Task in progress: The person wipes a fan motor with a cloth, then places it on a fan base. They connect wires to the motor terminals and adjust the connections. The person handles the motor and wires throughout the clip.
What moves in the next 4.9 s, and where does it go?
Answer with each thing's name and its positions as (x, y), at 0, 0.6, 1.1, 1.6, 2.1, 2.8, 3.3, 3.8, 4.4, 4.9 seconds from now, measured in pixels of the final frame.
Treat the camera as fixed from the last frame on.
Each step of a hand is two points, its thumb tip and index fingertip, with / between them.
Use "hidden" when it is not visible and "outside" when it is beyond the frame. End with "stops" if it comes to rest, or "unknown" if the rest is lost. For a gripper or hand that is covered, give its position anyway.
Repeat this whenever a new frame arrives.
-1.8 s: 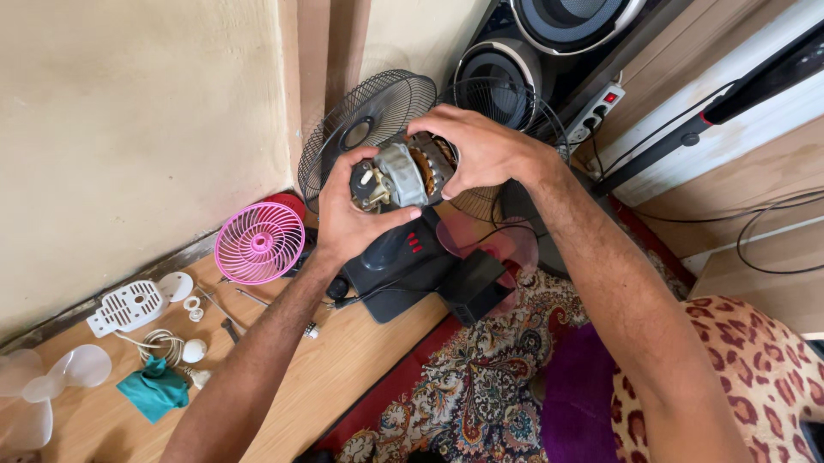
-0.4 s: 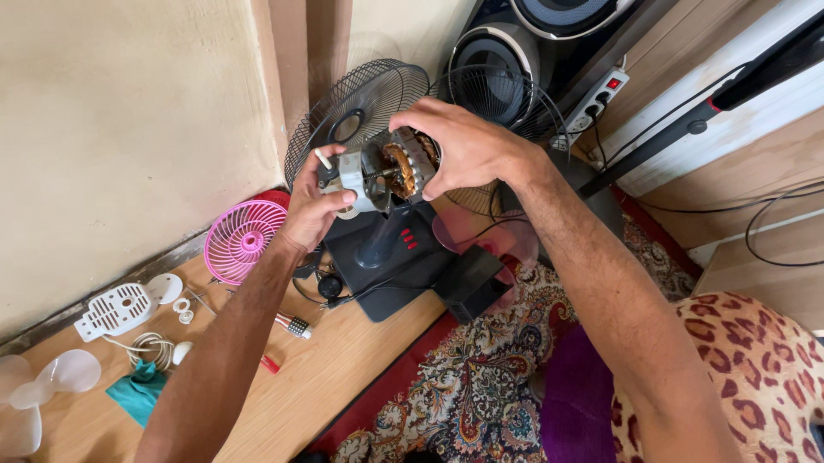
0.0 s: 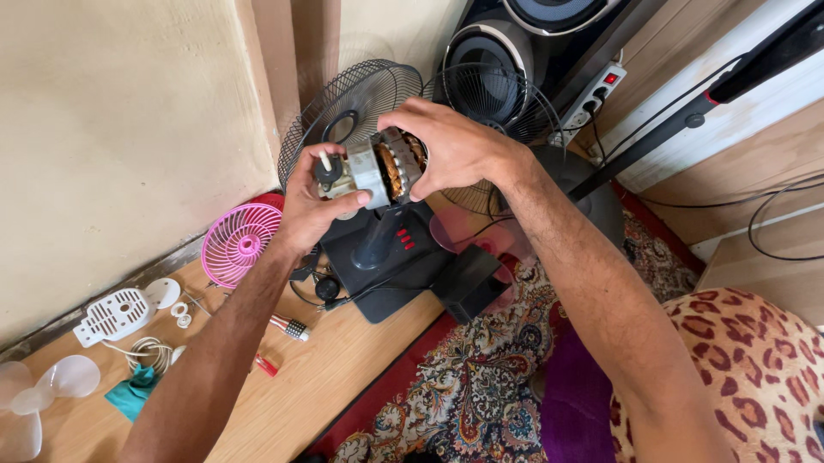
grey metal fan motor: (376, 174) (384, 167) (384, 166) (394, 164) stops
left hand: (368, 199)/(342, 151) (384, 192)/(350, 155) (385, 185)/(351, 156) (389, 189)/(350, 155) (396, 192)/(350, 147) (400, 195)/(355, 142) (406, 189)/(353, 149) (408, 198)/(357, 153) (404, 187)/(356, 160) (408, 191)/(356, 159)
right hand: (419, 200)/(380, 124) (413, 201)/(381, 121) (414, 201)/(375, 110) (445, 196)/(423, 114) (443, 199)/(420, 117) (440, 204)/(420, 119) (443, 199)/(414, 118) (446, 202)/(413, 122) (438, 199)/(400, 122) (438, 200)/(401, 124)

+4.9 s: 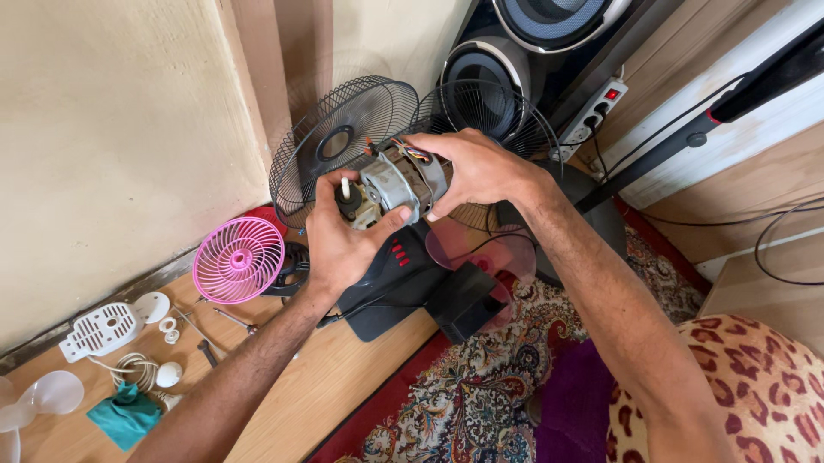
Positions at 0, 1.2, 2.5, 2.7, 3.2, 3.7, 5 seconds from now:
grey metal fan motor: (397, 183) (397, 177) (399, 182) (401, 183) (403, 182) (402, 184) (385, 205)
left hand: (404, 211)/(353, 177) (410, 202)/(353, 172) (384, 197)/(361, 163) (380, 212)/(362, 170) (380, 214)/(364, 169) (379, 217)/(365, 173) (351, 228)/(328, 176)
right hand: (435, 220)/(398, 142) (434, 219)/(401, 138) (423, 214)/(411, 136) (417, 221)/(405, 134) (420, 226)/(416, 133) (421, 230)/(416, 137) (376, 256)/(346, 179)

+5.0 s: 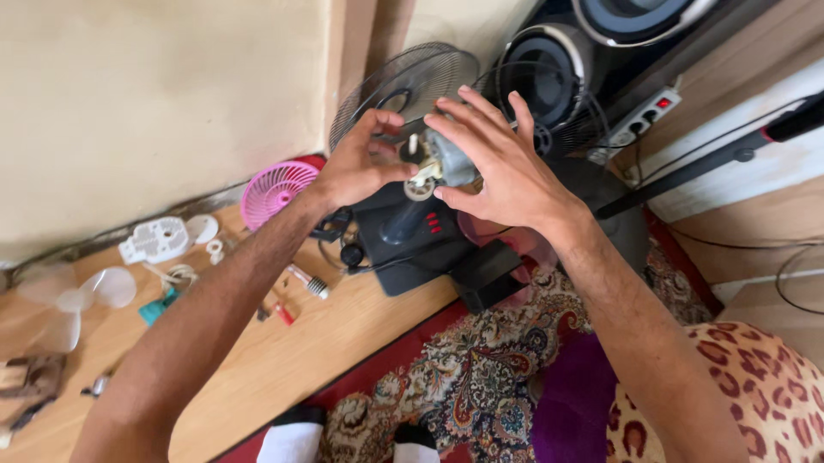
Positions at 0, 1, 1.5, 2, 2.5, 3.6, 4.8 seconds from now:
grey metal fan motor: (451, 157) (465, 145) stops
thin metal bolt: hidden hidden hidden hidden hidden (317, 233) (472, 171)
left hand: (415, 173)/(401, 122) (323, 274)/(327, 250) (336, 271)/(341, 250) (331, 264)/(337, 239) (308, 258)/(308, 235) (313, 238)/(316, 229) (463, 179)/(440, 185)
right hand: (440, 198)/(431, 120) (356, 248)/(345, 245) (359, 260)/(354, 249) (356, 253)/(349, 254) (340, 248)/(335, 247) (325, 238)/(328, 235) (477, 180)/(472, 166)

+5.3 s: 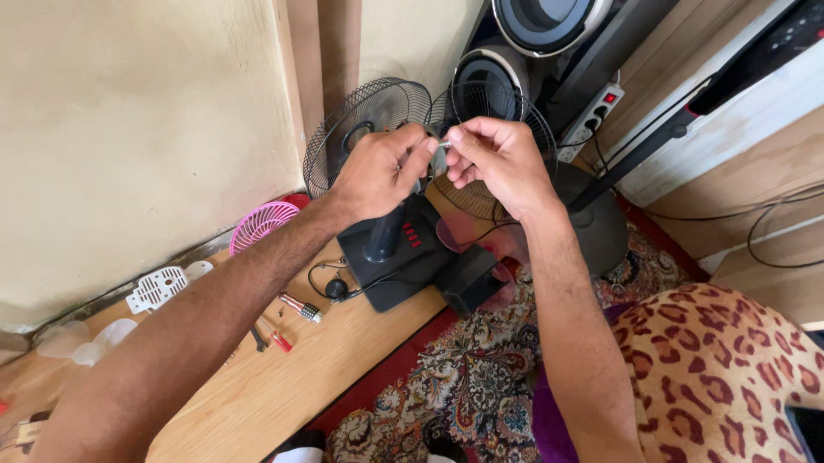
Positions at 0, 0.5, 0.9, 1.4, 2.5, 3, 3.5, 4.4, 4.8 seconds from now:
grey metal fan motor: (434, 159) (434, 159) (434, 159) (434, 159) (434, 159) (434, 159) (434, 159) (398, 160) (399, 155)
thin metal bolt: (444, 144) (460, 130) (457, 134) (453, 130) (441, 136) (437, 142) (435, 151) stops
small metal nut: hidden hidden (451, 136) (445, 130) hidden (432, 143) hidden hidden hidden
left hand: (432, 145)/(418, 160) (446, 129)/(442, 156) (446, 131)/(450, 160) (445, 138)/(438, 124) (434, 123)/(425, 156) (430, 127)/(430, 148) (344, 157)/(354, 156) (408, 200)/(359, 154) (403, 192)/(361, 149)
right hand: (455, 133)/(447, 143) (468, 129)/(468, 117) (467, 131)/(462, 130) (466, 130)/(462, 124) (449, 133)/(445, 128) (446, 137)/(443, 130) (439, 149)/(439, 141) stops

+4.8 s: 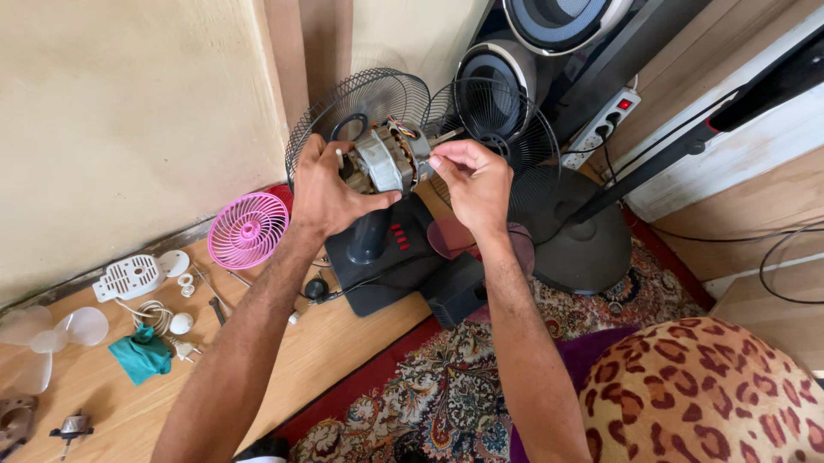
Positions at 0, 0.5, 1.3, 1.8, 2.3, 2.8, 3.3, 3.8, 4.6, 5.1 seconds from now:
thin metal bolt: (425, 158) (425, 158) (428, 159) (430, 159) (428, 160) (424, 164) (410, 166) stops
left hand: (391, 199)/(347, 149) (395, 192)/(349, 136) (399, 191)/(355, 135) (399, 191)/(357, 134) (396, 192)/(357, 132) (391, 198)/(362, 132) (371, 191)/(361, 126) (366, 191)/(360, 124) (380, 192)/(358, 128) (382, 194)/(356, 127)
right hand: (433, 157)/(437, 151) (435, 155)/(442, 148) (438, 158)/(440, 149) (440, 160)/(440, 151) (440, 158)/(437, 153) (437, 160)/(432, 154) (422, 170)/(420, 162) (405, 171)/(413, 153) (417, 170)/(416, 158) (413, 174)/(419, 158)

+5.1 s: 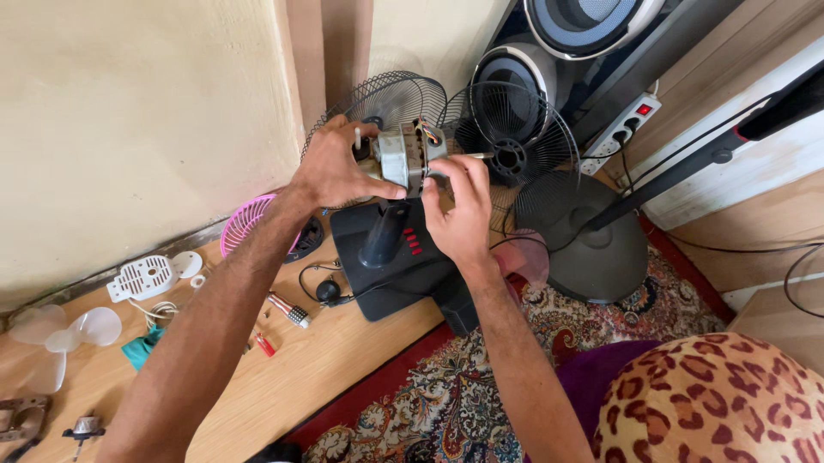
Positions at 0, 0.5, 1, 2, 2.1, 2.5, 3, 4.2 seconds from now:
small metal nut: hidden hidden hidden hidden hidden (373, 183) (382, 186) (403, 172)
left hand: (397, 200)/(371, 131) (395, 199)/(367, 134) (399, 194)/(368, 140) (332, 149)/(349, 142) (326, 164)/(344, 161) (345, 184)/(350, 179) (357, 181)/(371, 176) (397, 174)/(399, 162)
right hand: (429, 180)/(435, 164) (428, 180)/(430, 169) (409, 180)/(433, 175) stops

